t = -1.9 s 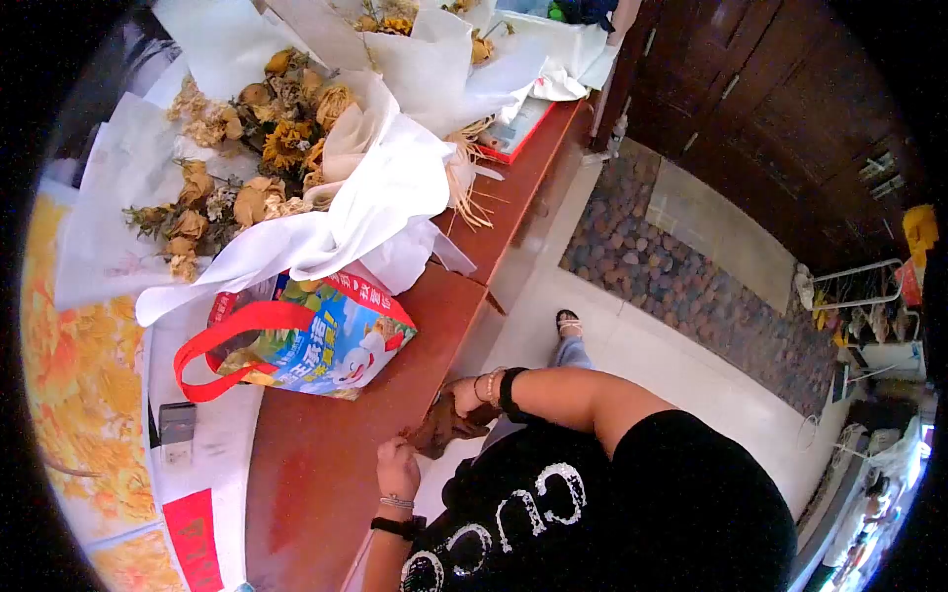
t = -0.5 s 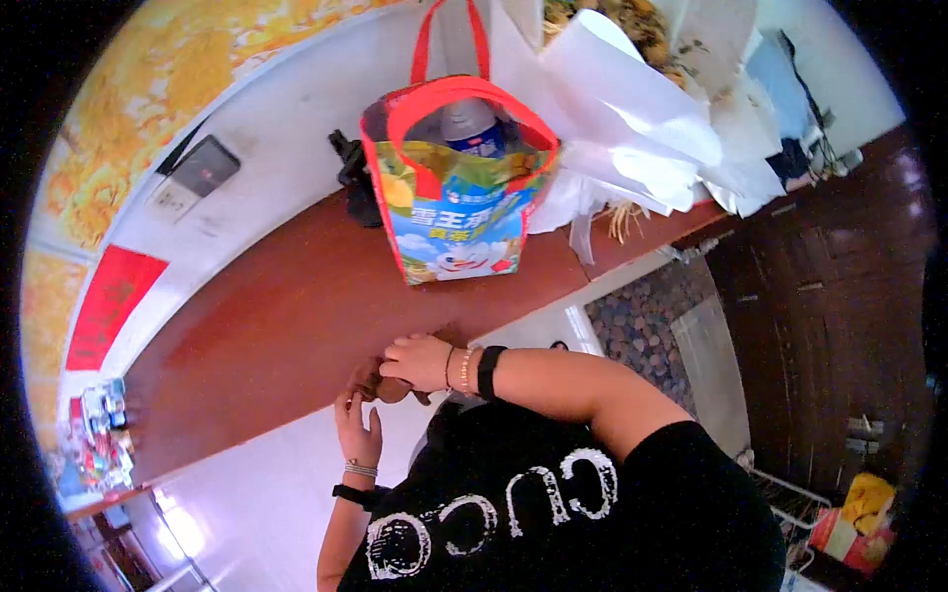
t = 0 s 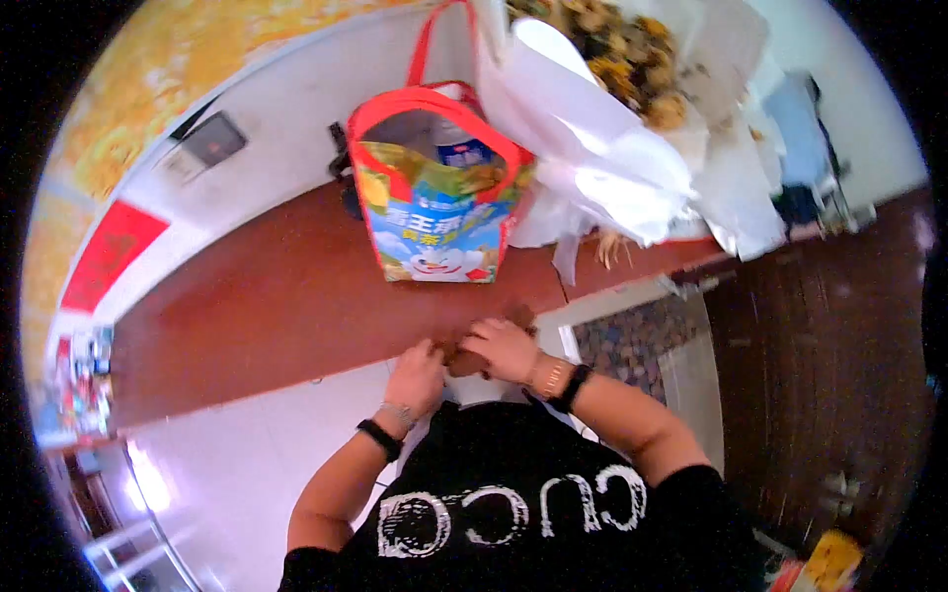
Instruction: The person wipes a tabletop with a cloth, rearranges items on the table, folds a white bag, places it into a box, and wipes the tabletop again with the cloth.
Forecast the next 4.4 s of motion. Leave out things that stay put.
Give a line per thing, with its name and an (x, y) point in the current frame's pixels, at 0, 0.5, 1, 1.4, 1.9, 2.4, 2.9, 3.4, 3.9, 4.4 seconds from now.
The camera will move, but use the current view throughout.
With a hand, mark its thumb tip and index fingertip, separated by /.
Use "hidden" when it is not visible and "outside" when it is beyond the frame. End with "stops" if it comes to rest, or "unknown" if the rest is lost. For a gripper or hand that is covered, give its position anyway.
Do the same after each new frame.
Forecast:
brown cloth: (471, 355) (526, 341) (420, 379) (402, 387) (399, 372) (420, 373) (341, 416) (299, 401) (362, 388) (293, 402)
left hand: (437, 368)/(439, 352) (486, 391)/(483, 375) (388, 408)/(381, 390) (357, 420)/(352, 402) (329, 437)/(325, 425) (318, 435)/(316, 424) (344, 413)/(337, 386) (280, 386)/(282, 379) (349, 366)/(349, 354) (268, 391)/(269, 386)
right hand: (483, 361)/(466, 345) (537, 315)/(528, 312) (424, 356)/(415, 353) (404, 358)/(413, 358) (399, 343)/(414, 343) (433, 333)/(440, 336) (331, 393)/(333, 394) (306, 394)/(307, 391) (357, 372)/(360, 370) (297, 387)/(301, 385)

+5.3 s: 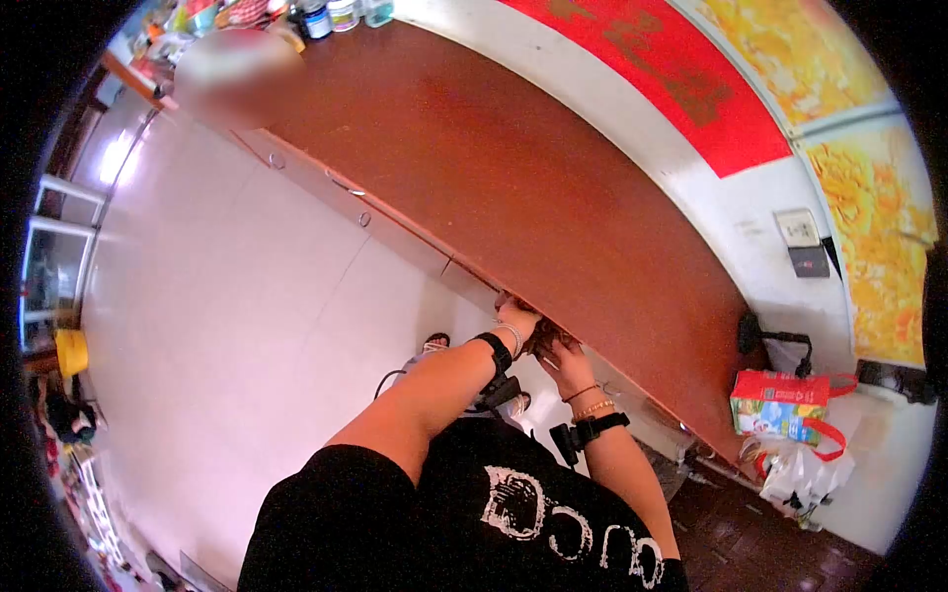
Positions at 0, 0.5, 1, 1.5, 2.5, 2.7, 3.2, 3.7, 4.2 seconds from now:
brown cloth: (544, 334) (494, 302) (514, 382) (462, 454) (307, 239) (330, 222) (342, 208) (345, 214) (330, 204)
left hand: (537, 309)/(524, 291) (486, 278)/(484, 267) (508, 374)/(511, 357) (470, 493)/(476, 486) (278, 213)/(283, 208) (291, 203)/(298, 193) (339, 181)/(337, 172) (347, 189)/(344, 184) (342, 177)/(346, 172)
right hand: (553, 339)/(551, 333) (515, 316)/(510, 316) (549, 413)/(543, 408) (492, 470)/(471, 455) (319, 254)/(337, 259) (361, 235)/(372, 244) (373, 198)/(372, 196) (367, 194)/(365, 199) (361, 191)/(352, 201)

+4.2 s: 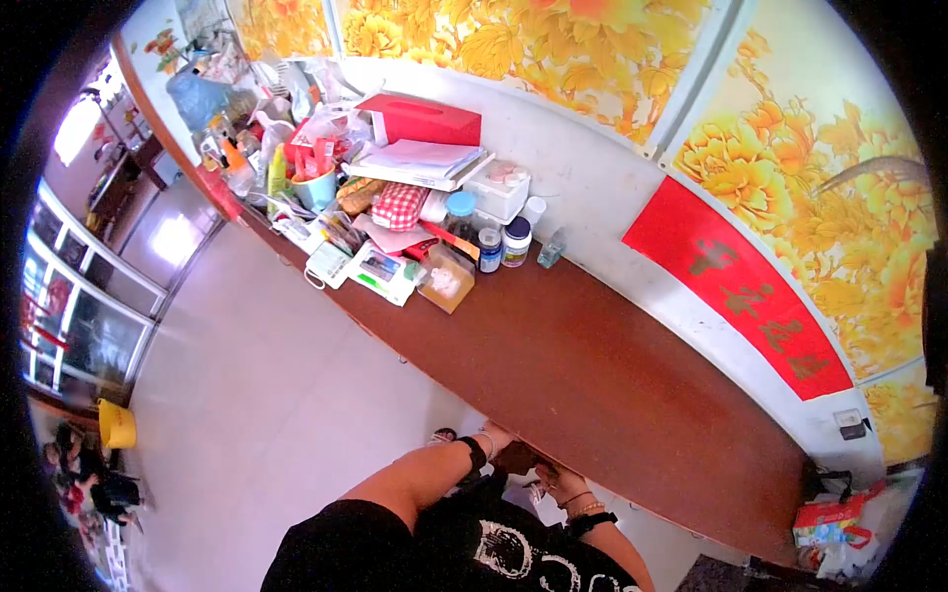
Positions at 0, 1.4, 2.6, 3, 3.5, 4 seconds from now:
brown cloth: (517, 457) (529, 458) (351, 340) (357, 341) (394, 372) (498, 436)
left hand: (525, 431)/(519, 418) (525, 436)/(531, 428) (339, 303)/(341, 303) (348, 312)/(344, 312) (386, 335)/(389, 330) (472, 414)/(474, 401)
right hand: (554, 454)/(542, 458) (552, 450)/(547, 453) (362, 345)/(366, 341) (366, 338)/(367, 336) (397, 371)/(396, 380) (528, 456)/(524, 446)

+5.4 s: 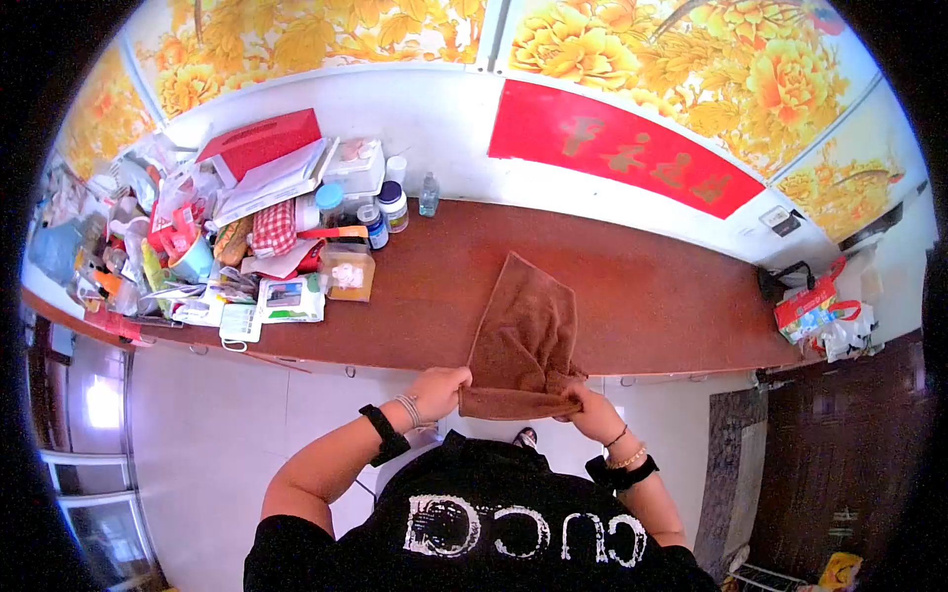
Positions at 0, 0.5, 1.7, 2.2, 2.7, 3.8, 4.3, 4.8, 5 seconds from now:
brown cloth: (526, 343) (540, 311) (662, 342) (699, 334) (754, 328) (764, 327) (778, 339) (767, 317) (753, 299)
left hand: (460, 387)/(462, 382) (503, 307)/(501, 271) (635, 370)/(643, 341) (677, 352)/(688, 328) (738, 337)/(746, 323) (752, 343)/(756, 322) (768, 356)/(770, 336) (762, 337)/(765, 319) (746, 322)/(745, 300)
right hand: (564, 410)/(565, 396) (576, 315)/(589, 283) (651, 377)/(657, 352) (691, 360)/(698, 339) (743, 344)/(750, 332) (765, 347)/(765, 330) (778, 357)/(781, 339) (762, 344)/(766, 319) (753, 323)/(752, 299)

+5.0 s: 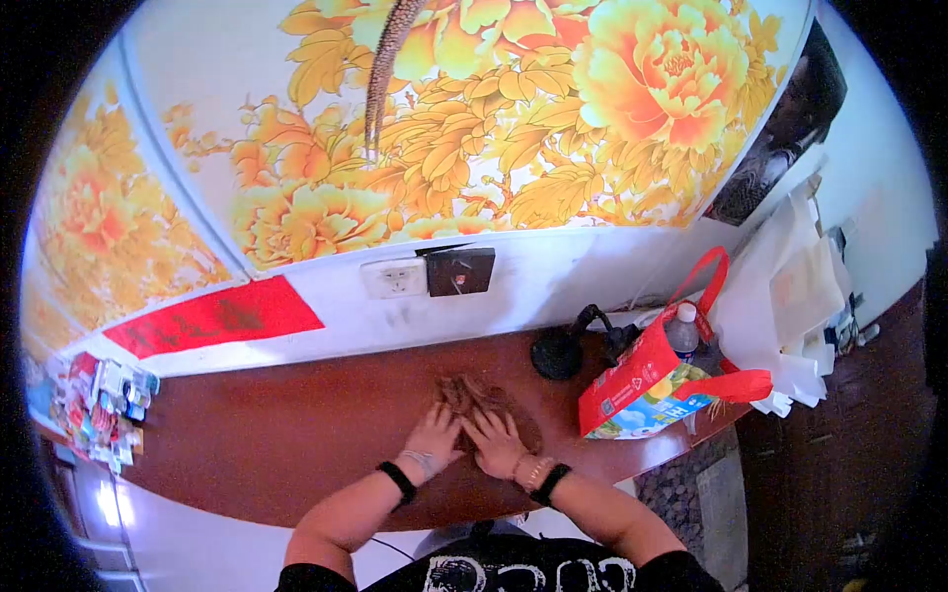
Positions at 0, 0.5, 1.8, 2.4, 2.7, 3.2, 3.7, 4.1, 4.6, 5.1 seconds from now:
brown cloth: (483, 410) (511, 351) (693, 495) (795, 424) (764, 408) (769, 402) (792, 394) (792, 394) (766, 404) (772, 406)
left hand: (461, 453)/(462, 417) (486, 396)/(498, 361) (650, 505)/(653, 498) (756, 441)/(762, 432) (728, 429)/(729, 418) (738, 427)/(740, 415) (770, 411)/(770, 403) (768, 414)/(769, 404) (743, 425)/(744, 416) (748, 428)/(748, 420)
right hand: (481, 453)/(471, 415) (497, 399)/(507, 364) (664, 510)/(661, 498) (770, 450)/(773, 438) (737, 426)/(735, 408) (749, 429)/(745, 410) (774, 411)/(772, 395) (775, 411)/(771, 400) (746, 423)/(738, 419) (755, 421)/(747, 419)

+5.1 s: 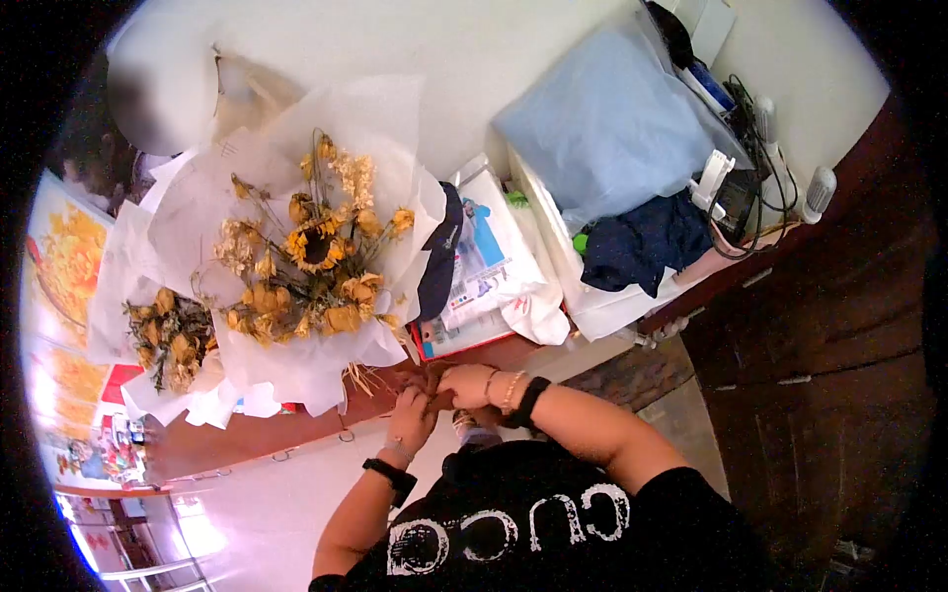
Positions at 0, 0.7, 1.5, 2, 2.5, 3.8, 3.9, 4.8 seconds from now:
brown cloth: (432, 386) (511, 389) (320, 411) stops
packaged EVA raincoat: (486, 252) (486, 252) (480, 254) (473, 220) (637, 194) (716, 309) stops
white tote bag with green print: (536, 308) (536, 308) (536, 308) (536, 308) (536, 308) (530, 161) (532, 151) (446, 358)
left hand: (432, 410)/(428, 399) (494, 401)/(494, 383) (334, 422)/(321, 416) (343, 444)/(320, 437) (468, 349)/(463, 329) (443, 137)/(440, 117) (419, 121)/(418, 96) (268, 394)/(250, 314)
right hand: (455, 400)/(444, 394) (528, 385)/(512, 372) (505, 258)/(519, 224) (487, 234)/(497, 215) (669, 287)/(695, 247) (726, 396)/(747, 370) (726, 396)/(745, 370) (719, 407)/(739, 371)

